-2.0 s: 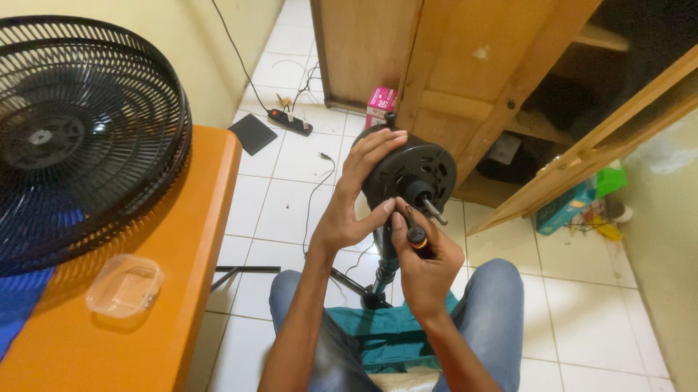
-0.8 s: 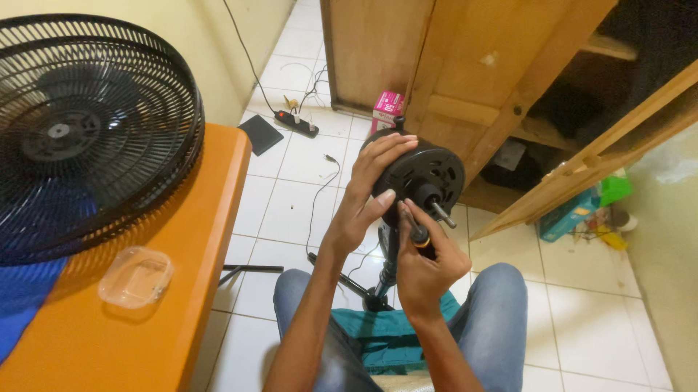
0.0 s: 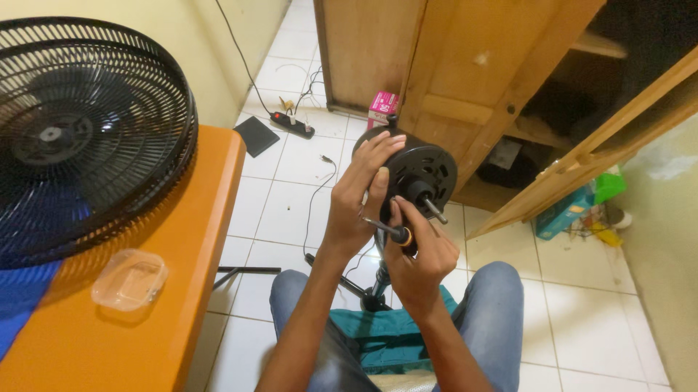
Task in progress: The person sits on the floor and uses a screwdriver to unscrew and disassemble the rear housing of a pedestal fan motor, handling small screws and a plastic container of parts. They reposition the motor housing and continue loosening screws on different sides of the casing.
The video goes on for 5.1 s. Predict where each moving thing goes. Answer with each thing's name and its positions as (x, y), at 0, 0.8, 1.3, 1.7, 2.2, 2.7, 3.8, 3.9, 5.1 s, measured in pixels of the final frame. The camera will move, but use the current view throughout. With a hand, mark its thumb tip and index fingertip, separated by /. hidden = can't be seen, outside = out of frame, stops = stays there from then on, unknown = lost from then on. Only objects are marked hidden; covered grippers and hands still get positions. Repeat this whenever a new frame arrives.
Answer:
black screwdriver handle with orange ring: (406, 238) (432, 279) (430, 280) (430, 276) (438, 259) (438, 270) (438, 269) (440, 269) (416, 239)
metal screwdriver shaft: (377, 224) (409, 228) (405, 228) (406, 227) (410, 222) (409, 222) (410, 222) (411, 223) (384, 220)
right hand: (394, 207)/(401, 199) (411, 265)/(418, 232) (408, 263)/(415, 230) (408, 260)/(415, 227) (421, 254)/(426, 230) (416, 258)/(433, 235) (418, 260)/(433, 237) (420, 262)/(437, 240) (397, 212)/(407, 203)

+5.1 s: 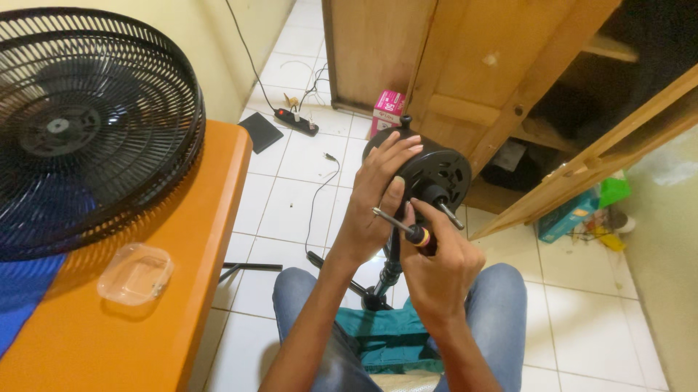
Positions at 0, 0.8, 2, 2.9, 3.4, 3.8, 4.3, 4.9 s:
black screwdriver handle with orange ring: (424, 240) (431, 245) (372, 236) (252, 254) (228, 266) (224, 269) (232, 263) (280, 252)
metal screwdriver shaft: (392, 220) (402, 232) (366, 223) (239, 251) (203, 273) (195, 280) (205, 270) (253, 258)
small silver screw: hidden hidden (328, 211) (195, 255) (170, 276) (169, 279) hidden hidden
left hand: (399, 178)/(416, 150) (402, 182)/(408, 147) (322, 222)/(320, 208) (187, 265)/(177, 261) (160, 291)/(152, 283) (157, 294)/(151, 285) (155, 290)/(143, 283) (196, 261)/(187, 254)
right hand: (405, 211)/(416, 203) (401, 219)/(415, 207) (337, 219)/(340, 207) (213, 257)/(210, 246) (204, 276)/(184, 265) (212, 279)/(183, 267) (220, 271)/(190, 258) (249, 257)/(238, 241)

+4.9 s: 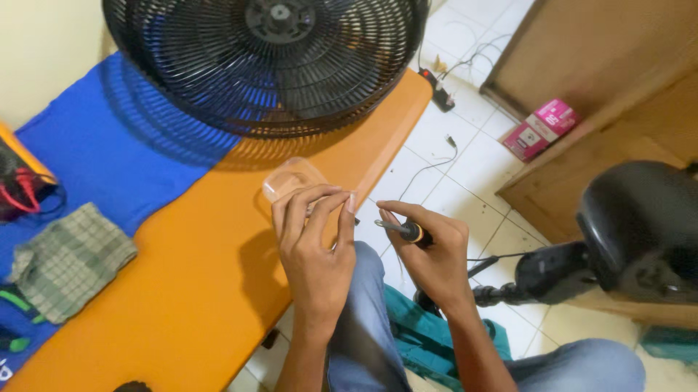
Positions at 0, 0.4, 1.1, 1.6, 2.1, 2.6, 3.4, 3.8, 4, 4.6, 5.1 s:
black screwdriver handle with orange ring: (418, 234) (482, 258) (604, 346) (695, 347) outside outside outside outside outside outside outside
metal screwdriver shaft: (389, 225) (455, 245) (576, 336) outside outside outside outside outside outside outside outside
black pedestal fan motor housing: (643, 231) (643, 231) (643, 231) (643, 231) (647, 232) (643, 253) (659, 253) (652, 262) (653, 273) (683, 268) (694, 263)
left hand: (350, 206)/(346, 195) (422, 209)/(421, 200) (582, 252)/(588, 221) (618, 242)/(634, 197) (606, 239)/(631, 205) (635, 272)/(611, 237) (609, 257)/(619, 224) (587, 247)/(618, 220) (587, 254)/(616, 228) (597, 259)/(618, 221) (592, 261)/(618, 219)
right hand: (385, 222)/(385, 202) (446, 233)/(453, 214) (577, 298)/(593, 290) (679, 295)/outside (675, 253)/outside (645, 274)/(694, 273) (672, 285)/outside (652, 299)/(687, 302) (648, 312)/(684, 318) (671, 313)/outside (673, 313)/outside

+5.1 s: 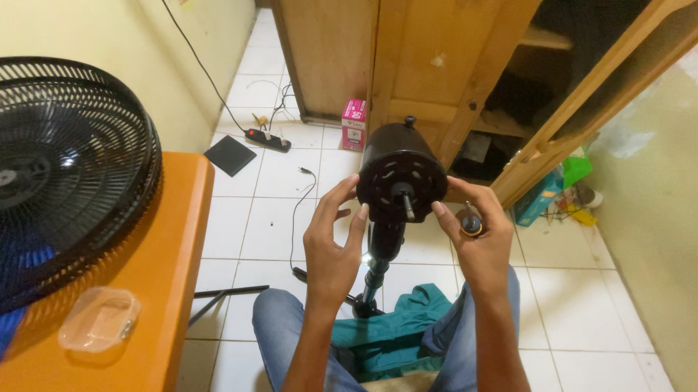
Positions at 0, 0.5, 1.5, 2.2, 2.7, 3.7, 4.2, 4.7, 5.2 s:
black screwdriver handle with orange ring: (472, 225) (477, 226) (467, 276) (434, 300) (437, 300) (434, 300) stops
metal screwdriver shaft: (469, 210) (477, 207) (428, 249) (391, 271) (395, 271) (378, 270) (372, 270) (364, 269) (358, 268)
black pedestal fan motor housing: (401, 174) (398, 183) (403, 197) stops
left hand: (363, 210)/(355, 174) (357, 210)/(353, 183) (419, 276)/(410, 236) (409, 278)/(409, 275) (411, 280)/(412, 274) (385, 270)/(390, 267) (376, 267)/(382, 264) (363, 262)/(370, 260) (355, 261)/(361, 258)
right hand: (435, 207)/(449, 181) (439, 204)/(448, 197) (426, 275)/(443, 260) (397, 306)/(408, 280) (401, 305)/(409, 286) (396, 306)/(402, 283) stops

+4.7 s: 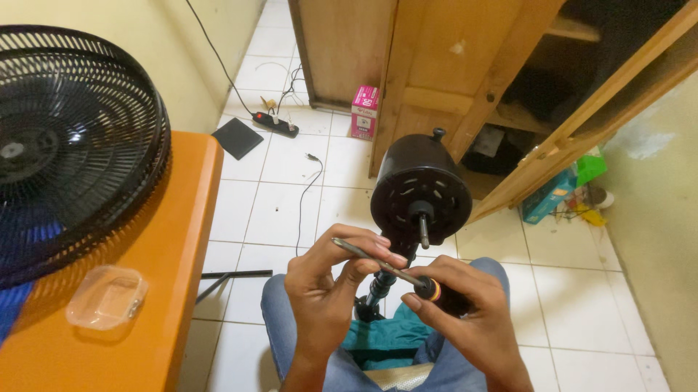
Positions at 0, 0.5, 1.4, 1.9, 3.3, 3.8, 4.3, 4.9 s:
metal screwdriver shaft: (375, 261) (369, 260) (364, 263) (376, 262) (405, 295) (403, 295) (397, 286) (391, 287)
left hand: (376, 254)/(383, 252) (367, 253)/(373, 250) (365, 257)/(373, 248) (379, 265)/(388, 257) (404, 305)/(411, 283) (402, 304)/(408, 282) (391, 294)/(400, 277) (386, 296)/(394, 280)
right hand: (407, 302)/(409, 275) (406, 301)/(408, 276) (408, 302)/(407, 272) (409, 304)/(411, 273) (421, 308)/(426, 265) (420, 304)/(421, 262) (425, 295)/(418, 256) (424, 293)/(410, 255)

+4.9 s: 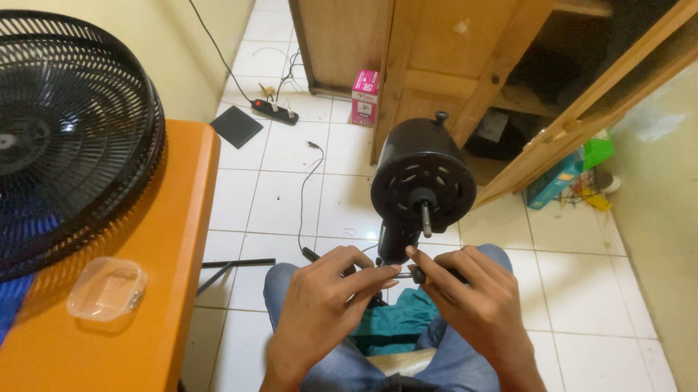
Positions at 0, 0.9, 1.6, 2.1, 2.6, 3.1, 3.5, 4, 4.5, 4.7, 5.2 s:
black screwdriver handle with orange ring: (438, 277) (438, 280) (451, 277) (460, 285) (468, 291) (469, 293) (467, 294) (459, 297) stops
metal screwdriver shaft: (393, 277) (390, 277) (392, 276) (389, 282) (397, 288) (401, 290) (402, 292) stops
left hand: (388, 286)/(395, 269) (384, 288)/(395, 255) (376, 286)/(376, 260) (359, 286)/(356, 272) (362, 288)/(358, 277) (371, 291)/(367, 278) (374, 293)/(371, 278) (382, 298)/(379, 282) (390, 299)/(387, 284) (393, 301)/(390, 284) (399, 298)/(396, 281)
right hand: (426, 281)/(412, 244) (425, 283)/(423, 259) (436, 284)/(436, 257) (441, 295)/(452, 262) (450, 302)/(463, 271) (450, 305)/(462, 276) (449, 306)/(460, 278) (442, 310)/(453, 280) stops

